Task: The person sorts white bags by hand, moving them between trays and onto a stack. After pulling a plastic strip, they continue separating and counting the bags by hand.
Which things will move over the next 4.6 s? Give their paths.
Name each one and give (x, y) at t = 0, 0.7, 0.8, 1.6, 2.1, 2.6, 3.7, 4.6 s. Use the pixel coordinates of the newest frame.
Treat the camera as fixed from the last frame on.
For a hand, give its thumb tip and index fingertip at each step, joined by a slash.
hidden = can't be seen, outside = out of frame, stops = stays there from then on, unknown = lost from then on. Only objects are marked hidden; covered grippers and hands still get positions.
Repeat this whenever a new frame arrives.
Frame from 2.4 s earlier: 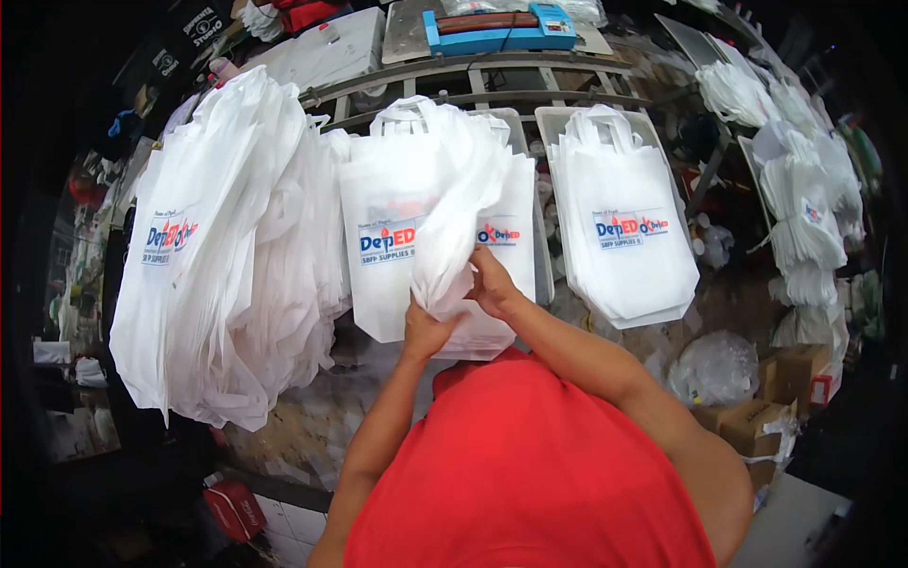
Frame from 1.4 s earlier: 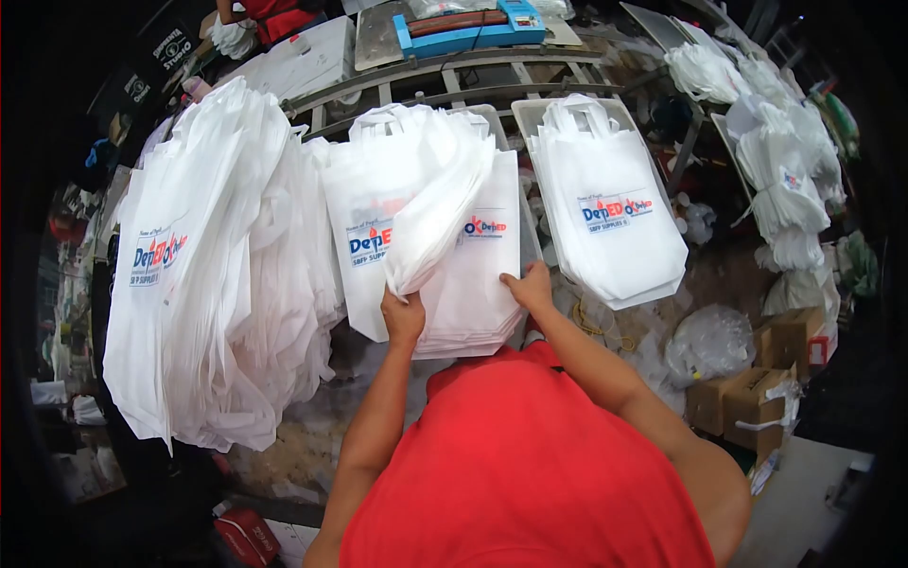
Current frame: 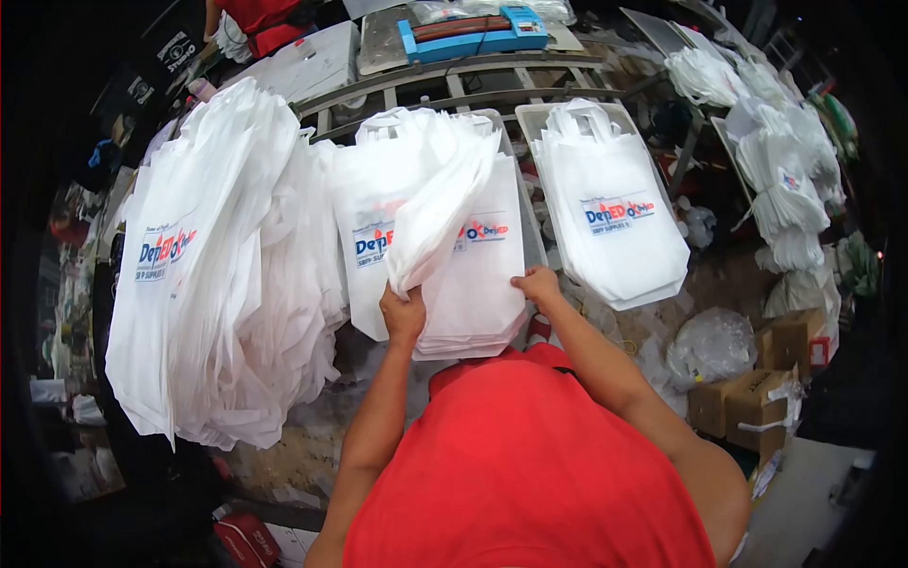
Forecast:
bundle of white printed tote bags: (440, 206) (458, 208) (467, 215) (424, 192) (494, 251) (503, 248) (487, 217) (497, 128)
left hand: (417, 274)/(408, 266) (430, 294)/(421, 270) (435, 302)/(432, 272) (342, 217)/(344, 196) (395, 263)/(436, 261) (410, 282)/(448, 278) (402, 225)/(392, 200) (406, 238)/(399, 213)
right hand: (509, 278)/(520, 278) (505, 204)/(478, 228) (512, 179)/(478, 204) (486, 162)/(478, 121) (539, 234)/(537, 213) (527, 220)/(530, 203) (561, 184)/(557, 162) (623, 172)/(597, 153)

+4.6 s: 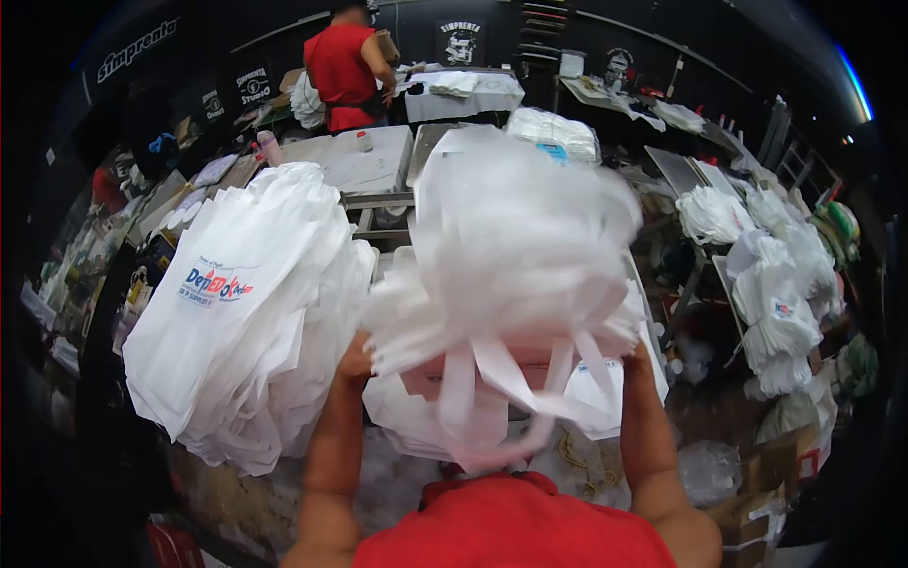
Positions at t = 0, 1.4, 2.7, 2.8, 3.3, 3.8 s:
bundle of white printed tote bags: (504, 277) (468, 367) (601, 346) stops
left hand: (415, 349)/(414, 328) (421, 347)/(425, 343) (553, 348)/(531, 334) (563, 345)/(534, 346) (566, 341)/(563, 351) (564, 336)/(564, 345)
right hand: (597, 323)/(580, 306) (518, 313)/(523, 317) (636, 330)/(656, 323) (637, 338)/(653, 342) (639, 337)/(637, 351) (637, 339)/(628, 351)

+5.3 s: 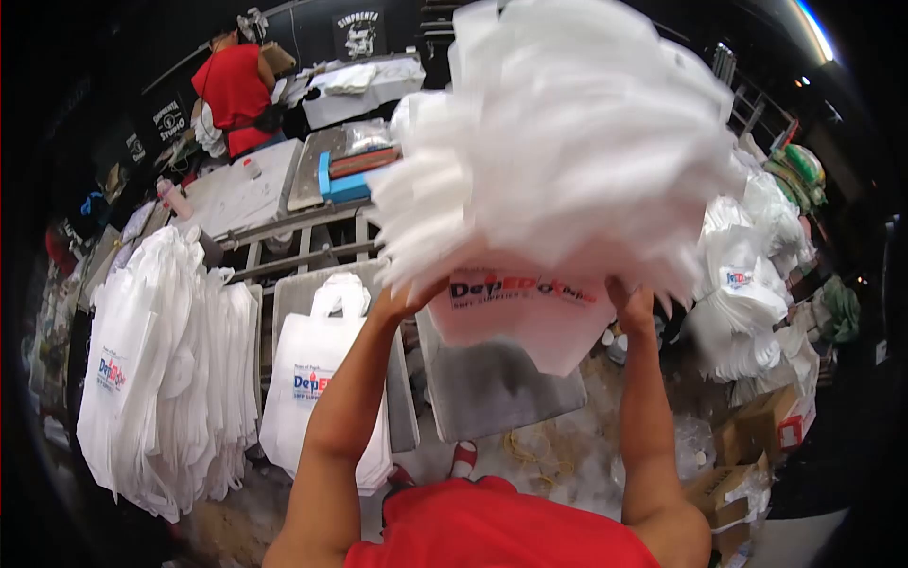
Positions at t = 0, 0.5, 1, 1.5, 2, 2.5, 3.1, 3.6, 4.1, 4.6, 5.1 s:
bundle of white printed tote bags: (546, 206) (543, 276) (518, 313) (487, 313) (374, 330) (356, 316) hidden hidden hidden hidden (373, 322)
left hand: (440, 279)/(442, 268) (455, 312)/(452, 285) (442, 292)/(442, 288) (414, 318)/(405, 300) (338, 363)/(333, 362) (321, 544)/(329, 526) outside outside outside outside outside
right hand: (610, 273)/(610, 264) (607, 313)/(599, 303) (576, 308)/(575, 302) (517, 258)/(511, 242) (360, 287)/(360, 264) (339, 391)/(344, 373) outside outside unknown

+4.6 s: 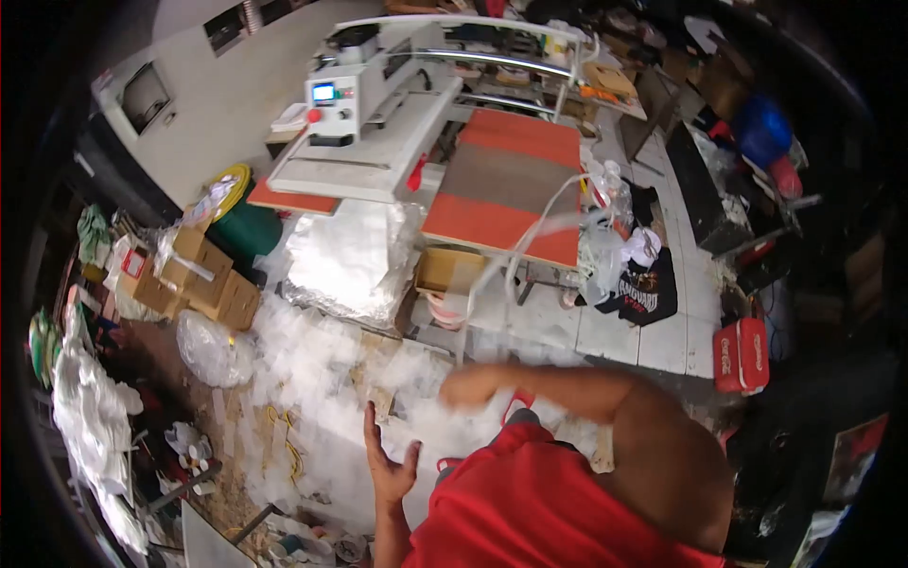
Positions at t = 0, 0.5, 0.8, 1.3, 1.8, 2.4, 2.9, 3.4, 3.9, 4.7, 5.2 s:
long white plastic strip: (508, 263) (329, 501) (268, 483) (208, 547) (206, 552) outside (210, 566) (207, 567) (212, 564) outside outside
left hand: (407, 431)/(370, 403) (325, 540)/(335, 543) (306, 552)/(316, 553) (240, 565)/(247, 564) outside outside outside outside outside outside outside
right hand: (456, 400)/(452, 399) (388, 388)/(399, 381) (273, 333)/(273, 330) (220, 513)/(227, 511) (178, 503)/(178, 499) (183, 540)/(182, 534) (189, 530)/(190, 530) (186, 536)/(187, 537) (185, 538)/(185, 538) outside outside

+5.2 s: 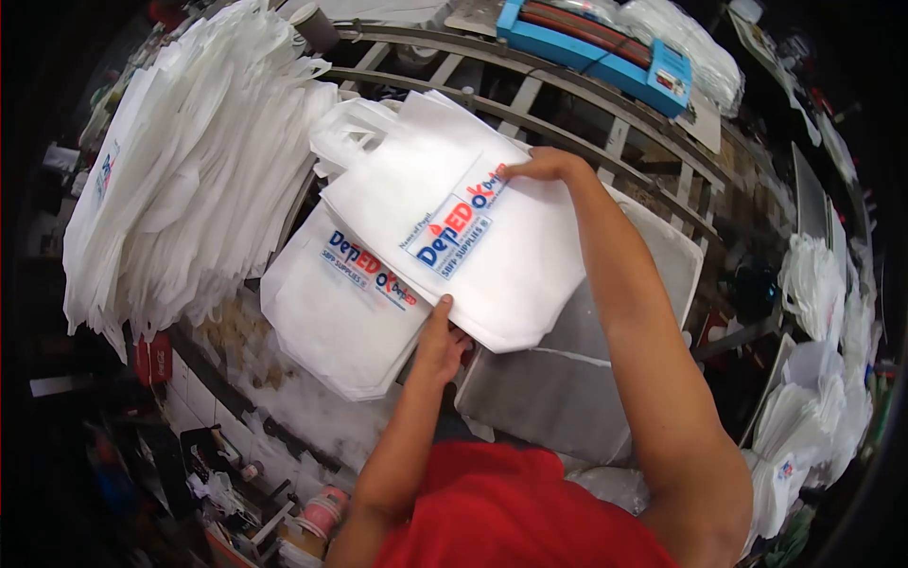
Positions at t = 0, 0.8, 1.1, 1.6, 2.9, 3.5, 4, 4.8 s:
bundle of white printed tote bags: (454, 224) (459, 226) (476, 210) (426, 185) (437, 185) (426, 179) (419, 179) (481, 195)
long white plastic strip: (570, 355) (570, 355) (570, 355) (570, 355) (594, 328) (545, 305) stops
left hand: (447, 291)/(456, 293) (447, 277)/(460, 268) (463, 270)/(443, 250) (369, 210)/(358, 213) (498, 293)/(498, 282) (362, 191)/(364, 204) (361, 189)/(378, 191) (458, 167)/(449, 106)
right hand: (499, 173)/(532, 154) (518, 180)/(530, 182) (536, 161)/(542, 158) (478, 161)/(511, 147) (677, 361)/(682, 354) (494, 146)/(530, 156) (476, 162)/(498, 177) (536, 204)/(493, 202)

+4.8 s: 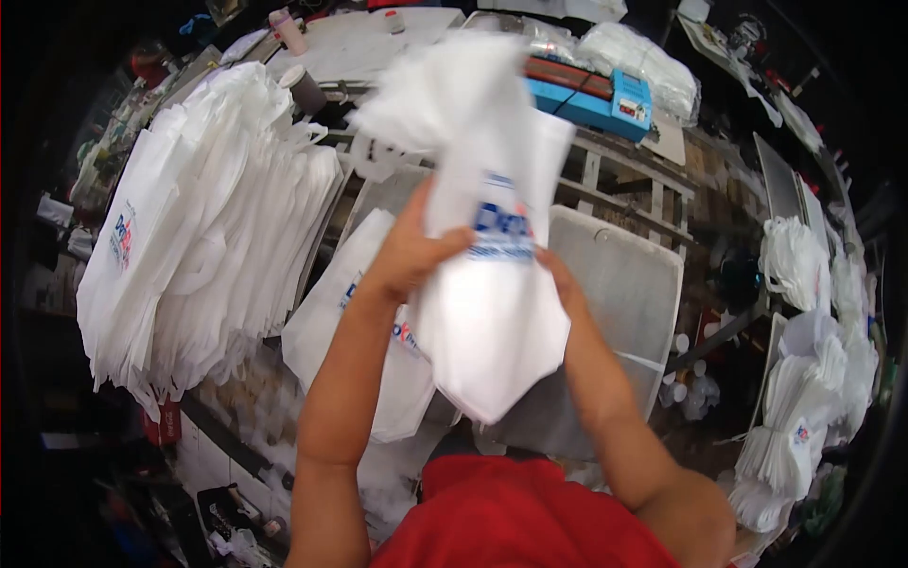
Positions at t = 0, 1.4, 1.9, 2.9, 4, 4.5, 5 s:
bundle of white printed tote bags: (490, 248) (610, 357) (604, 360) (594, 358) (608, 359) stops
long white plastic strip: (636, 361) hidden hidden (546, 359) hidden hidden hidden
left hand: (476, 232)/(457, 179) (571, 347)/(546, 327) (538, 332)/(535, 324) (508, 361)/(505, 337) (547, 349)/(550, 315) (556, 349)/(546, 311) (545, 372)/(520, 337)
right hand: (533, 249)/(496, 251) (650, 373)/(666, 359) (660, 370)/(663, 357) (661, 382)/(669, 359) (652, 332)/(675, 299) (706, 314)/(722, 299) (662, 377)/(684, 364)

